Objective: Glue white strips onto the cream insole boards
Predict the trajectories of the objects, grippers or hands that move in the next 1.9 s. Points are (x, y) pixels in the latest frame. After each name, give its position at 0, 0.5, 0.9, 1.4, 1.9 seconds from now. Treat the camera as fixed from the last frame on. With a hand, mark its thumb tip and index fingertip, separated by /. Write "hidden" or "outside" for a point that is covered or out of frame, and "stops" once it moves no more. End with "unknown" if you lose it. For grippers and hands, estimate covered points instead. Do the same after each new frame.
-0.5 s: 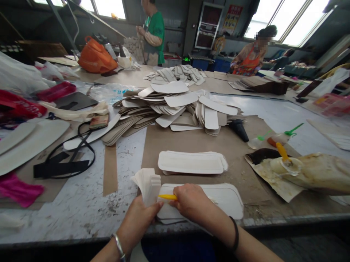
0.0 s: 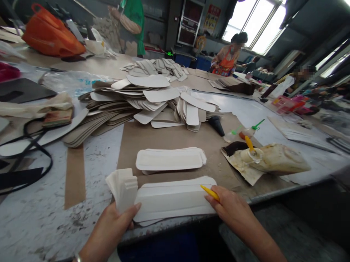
bundle of white strips: (124, 190) (124, 191) (126, 191) (118, 193) (110, 191)
yellow-handled glue brush: (212, 194) (208, 193) (227, 195) (229, 200) (227, 197)
left hand: (142, 202)/(133, 219) (141, 201)/(132, 221) (141, 204)/(132, 221) (136, 204)/(125, 223) (130, 200)/(123, 215)
right hand: (210, 195)/(210, 199) (208, 196)/(209, 199) (221, 193)/(222, 201) (214, 196)/(216, 208) (209, 195)/(208, 199)

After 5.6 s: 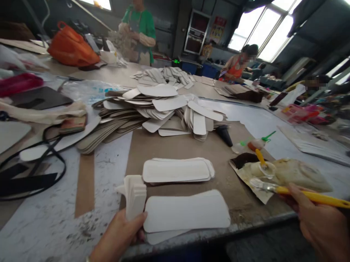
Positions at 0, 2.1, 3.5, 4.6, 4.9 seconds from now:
bundle of white strips: (135, 197) (130, 205) (116, 219) (117, 231) (125, 206)
yellow-handled glue brush: hidden (250, 229) (170, 222) (233, 228) (205, 250)
white strip: hidden hidden hidden (208, 260) outside
left hand: (149, 213)/(145, 228) (147, 220)/(144, 224) (138, 232)/(143, 239) (141, 246)/outside (145, 221)/(144, 222)

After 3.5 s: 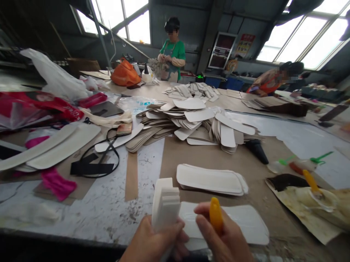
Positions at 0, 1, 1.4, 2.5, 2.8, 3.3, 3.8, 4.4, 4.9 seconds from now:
bundle of white strips: (165, 206) (166, 216) (164, 201) (169, 197) (169, 197) (168, 197) (169, 198) (165, 197) (158, 197)
yellow-handled glue brush: (216, 217) (284, 241) outside (211, 221) (258, 228) (248, 220) (250, 220) (280, 235) (274, 239)
cream insole board: (230, 222) (230, 222) (230, 222) (230, 222) (230, 222) (230, 222) (230, 222) (219, 224) (211, 224)
white strip: hidden (252, 260) outside (204, 228) (210, 225) (208, 226) (207, 226) (214, 228) (209, 228)
left hand: (185, 220)/(185, 231) (186, 234)/(182, 256) (182, 219)/(179, 221) (183, 214)/(176, 231) (183, 213)/(174, 235) (182, 212)/(174, 231) (182, 213)/(174, 228) (181, 212)/(173, 228) (175, 213)/(167, 224)
right hand: (191, 218)/(193, 216) (259, 237)/(252, 239) (226, 257)/outside (216, 227)/(219, 230) (258, 229)/(259, 238) (251, 225)/(253, 232) (256, 225)/(257, 231) (259, 227)/(260, 237) (255, 231)/(259, 247)

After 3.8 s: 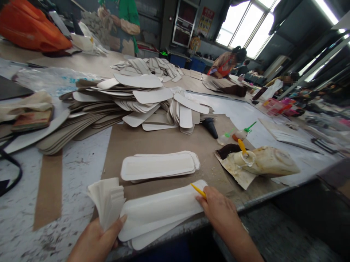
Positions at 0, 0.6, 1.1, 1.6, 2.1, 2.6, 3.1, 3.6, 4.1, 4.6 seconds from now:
bundle of white strips: (108, 202) (95, 206) (83, 210) (87, 208) (74, 208) (89, 204) (90, 203) (92, 172) (112, 212) (114, 208)
yellow-handled glue brush: (200, 191) (218, 200) (212, 206) (217, 204) (205, 197) (210, 198) (217, 195) (230, 172) (183, 212) (190, 211)
cream insole board: (162, 210) (163, 213) (157, 216) (159, 216) (150, 211) (157, 209) (163, 211) (156, 168) stops
white strip: (162, 211) (167, 212) (161, 215) (161, 215) (152, 212) (157, 211) (164, 212) (156, 168) stops
left hand: (127, 213)/(116, 234) (118, 218)/(108, 239) (110, 221)/(100, 237) (109, 218)/(111, 224) (111, 214)/(103, 228) (116, 213)/(101, 230) (112, 215)/(111, 220) (118, 178)/(114, 189) (130, 228)/(124, 239) (131, 227)/(125, 237)
right hand: (203, 195)/(204, 199) (202, 199)/(204, 205) (198, 205)/(202, 215) (201, 206)/(203, 218) (196, 200)/(203, 213) (195, 198)/(198, 210) (203, 198)/(206, 214) (217, 161)/(214, 168) (188, 202)/(176, 208) (180, 206)/(182, 208)

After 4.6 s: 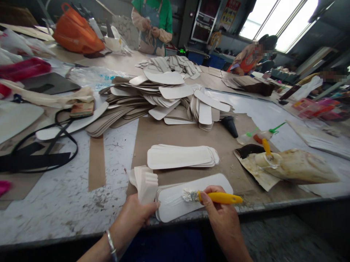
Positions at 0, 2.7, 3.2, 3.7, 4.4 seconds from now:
bundle of white strips: (145, 185) hidden hidden (135, 189) (139, 186)
yellow-handled glue brush: (212, 197) hidden hidden (208, 195) (170, 188)
white strip: hidden hidden hidden (195, 205) (185, 200)

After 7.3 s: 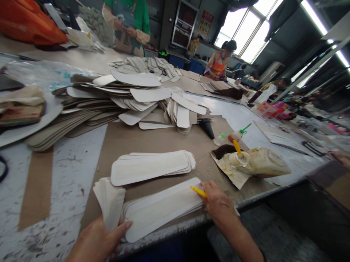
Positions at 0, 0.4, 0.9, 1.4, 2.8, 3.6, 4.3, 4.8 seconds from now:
bundle of white strips: (110, 204) (111, 203) (111, 203) (111, 203) (112, 202) (88, 209) (84, 194) (96, 199)
yellow-handled glue brush: (200, 192) (202, 193) (200, 194) (198, 192) (219, 184) (225, 197) (213, 187) (223, 178)
cream insole board: (164, 209) (164, 209) (164, 209) (164, 209) (172, 207) (161, 211) (151, 199) (149, 169)
white strip: (164, 210) (165, 209) (165, 208) (164, 209) (174, 206) (163, 210) (152, 199) (149, 169)
left hand: (128, 216)/(122, 226) (128, 218)/(122, 227) (132, 218)/(123, 226) (132, 218)/(122, 227) (126, 221)/(122, 223) (119, 215)/(107, 234) (109, 193)/(79, 229) (117, 207)/(107, 224)
right hand: (207, 192)/(201, 186) (206, 194)/(203, 192) (204, 187)/(199, 183) (205, 195)/(197, 186) (206, 187)/(207, 188) (209, 191)/(212, 196) (197, 179)/(198, 187) (212, 170)/(210, 179)

